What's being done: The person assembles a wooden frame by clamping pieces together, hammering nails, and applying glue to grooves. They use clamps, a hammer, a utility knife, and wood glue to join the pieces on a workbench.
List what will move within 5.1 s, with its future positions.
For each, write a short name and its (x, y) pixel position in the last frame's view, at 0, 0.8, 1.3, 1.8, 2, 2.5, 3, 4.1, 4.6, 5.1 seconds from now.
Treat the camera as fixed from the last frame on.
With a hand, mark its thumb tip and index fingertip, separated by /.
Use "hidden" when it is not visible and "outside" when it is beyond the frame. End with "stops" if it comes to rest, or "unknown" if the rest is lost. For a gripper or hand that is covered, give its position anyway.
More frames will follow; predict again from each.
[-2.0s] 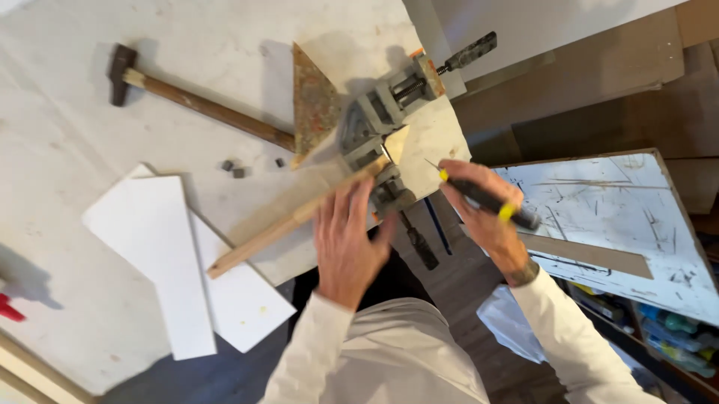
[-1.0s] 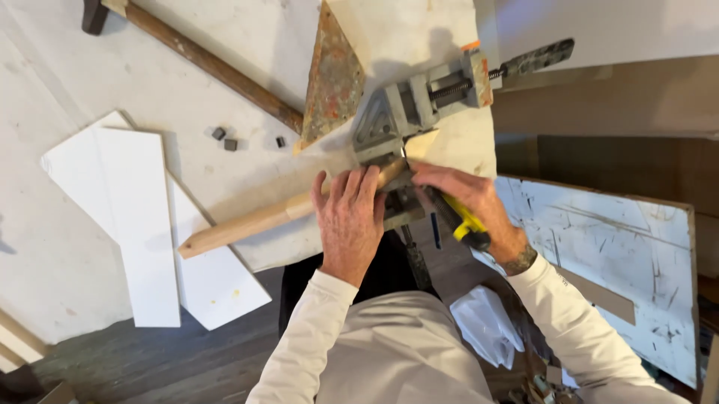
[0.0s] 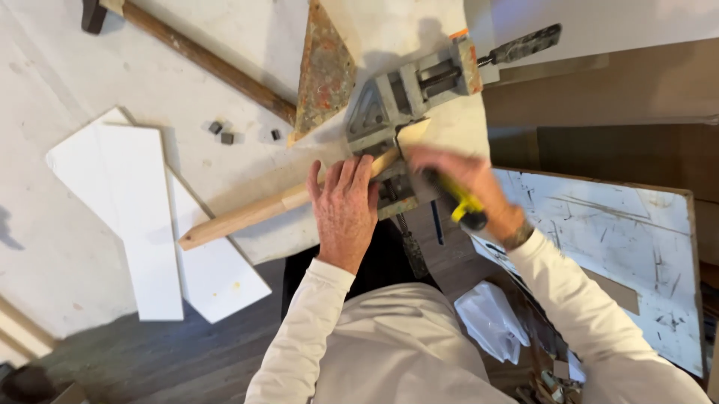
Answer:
yellow and black utility knife: (452, 195) (510, 188) (422, 256) (163, 371) outside outside outside stops
left hand: (372, 186)/(368, 158) (378, 197)/(364, 160) (339, 321)/(336, 308) outside outside outside outside outside outside outside
right hand: (431, 172)/(426, 162) (439, 194)/(447, 171) (380, 282)/(374, 255) (126, 388)/(160, 394) outside outside outside outside outside outside

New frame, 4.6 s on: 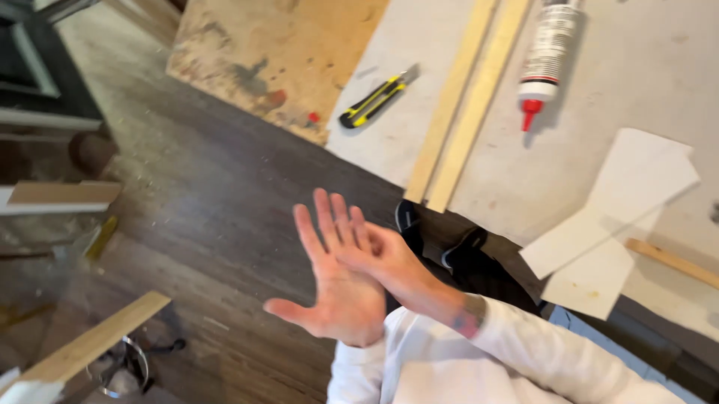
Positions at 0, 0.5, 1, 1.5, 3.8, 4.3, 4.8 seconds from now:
white glue bottle with red nozzle: (548, 54) (548, 54) (548, 54) (711, 98) hidden hidden (645, 108)
L-shaped pale wooden frame piece: (477, 103) (477, 103) (477, 103) (515, 53) (449, 235) stops
left hand: (269, 305)/(298, 206) (329, 318)/(350, 277) (497, 134)/(481, 100) (483, 134)/(486, 102) (465, 234)/(440, 244) (464, 234)/(439, 245) (461, 238)/(434, 250)
right hand: (337, 253)/(336, 245) (295, 256)/(293, 207) (552, 64)/(591, 50) (717, 104)/(670, 98) unknown

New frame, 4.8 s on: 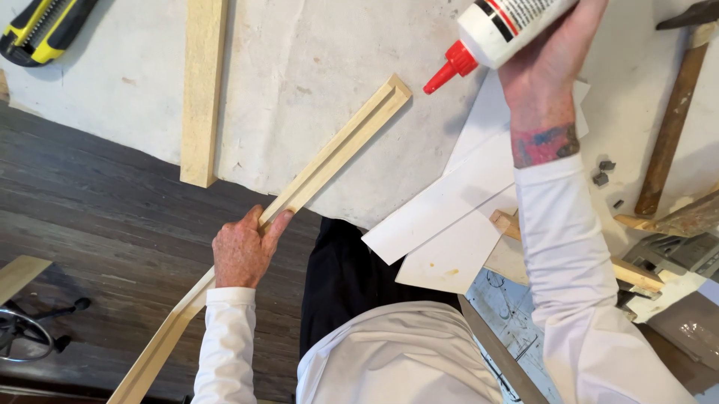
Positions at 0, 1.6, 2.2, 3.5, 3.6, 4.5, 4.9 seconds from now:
white glue bottle with red nozzle: (517, 20) hidden outside outside outside outside outside
left hand: (290, 217)/(258, 235) (290, 219)/(262, 213) (292, 216)/(264, 232) (292, 215)/(263, 233) (292, 215)/(264, 231) (286, 213)/(265, 220) (289, 216)/(264, 212)

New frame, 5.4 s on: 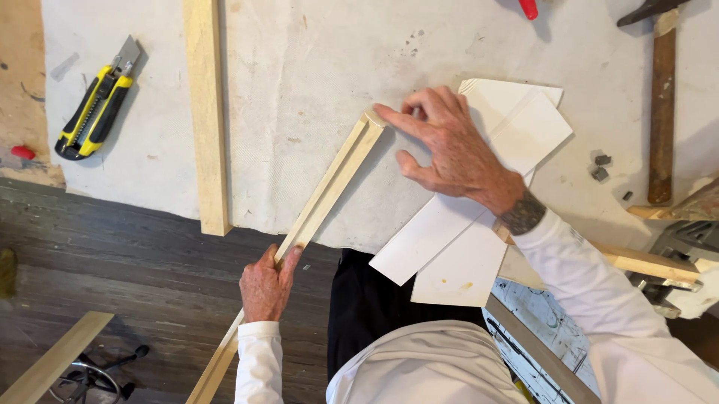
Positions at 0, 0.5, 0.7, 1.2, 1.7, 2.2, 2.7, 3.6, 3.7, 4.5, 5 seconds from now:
right hand: (402, 159)/(381, 112) (388, 163)/(365, 114) (387, 167)/(365, 120) (386, 167)/(367, 119) (389, 153)/(369, 106) (386, 157)/(366, 109) (388, 157)/(368, 110) (391, 152)/(371, 114) (399, 159)/(380, 124) (385, 156)/(366, 113) (380, 155)/(357, 110)

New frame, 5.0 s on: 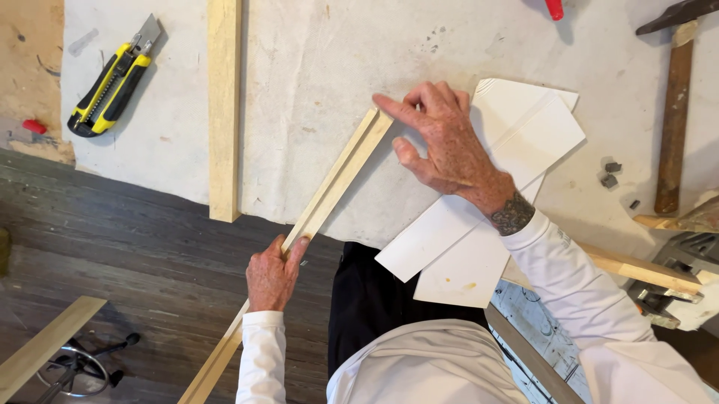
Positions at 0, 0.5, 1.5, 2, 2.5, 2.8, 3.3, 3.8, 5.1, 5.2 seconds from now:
white glue bottle with red nozzle: (554, 9) (554, 9) (554, 9) (554, 9) (554, 9) (554, 9) (554, 9) (554, 9) outside outside
L-shaped pale wooden frame piece: (294, 239) (292, 241) (292, 239) outside (110, 340) (220, 320) (240, 276) (258, 246) (271, 238) (269, 239)
left hand: (306, 240)/(289, 254) (307, 241)/(291, 249) (305, 240)/(290, 253) outside outside outside outside (352, 178)/(339, 144) (340, 176)/(352, 158) (342, 176)/(351, 157)
right hand: (395, 146)/(374, 100) (401, 141)/(384, 95) (434, 145)/(417, 95) (406, 211)/(417, 126) (617, 230)/(653, 184) (414, 203)/(421, 170) (354, 179)/(328, 139) (361, 171)/(341, 117) unknown

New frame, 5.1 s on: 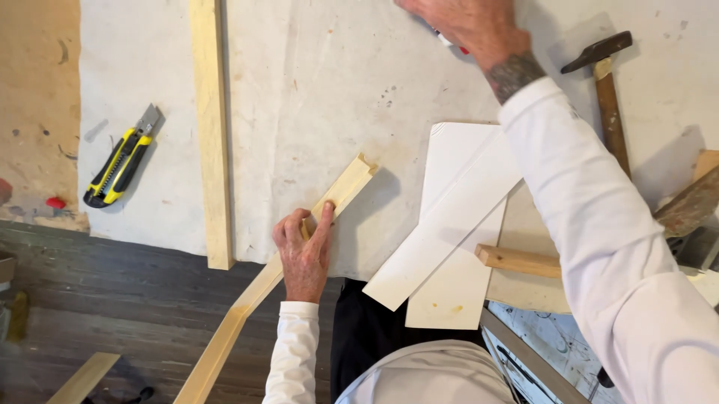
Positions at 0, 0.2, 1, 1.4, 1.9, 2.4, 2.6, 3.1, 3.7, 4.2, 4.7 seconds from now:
white glue bottle with red nozzle: (442, 37) (438, 34) (412, 85) (411, 83) (426, 74) (446, 63) (456, 57) stops
L-shaped pale wooden frame piece: (264, 283) (263, 284) (251, 286) (250, 287) (250, 287) (254, 286) stops

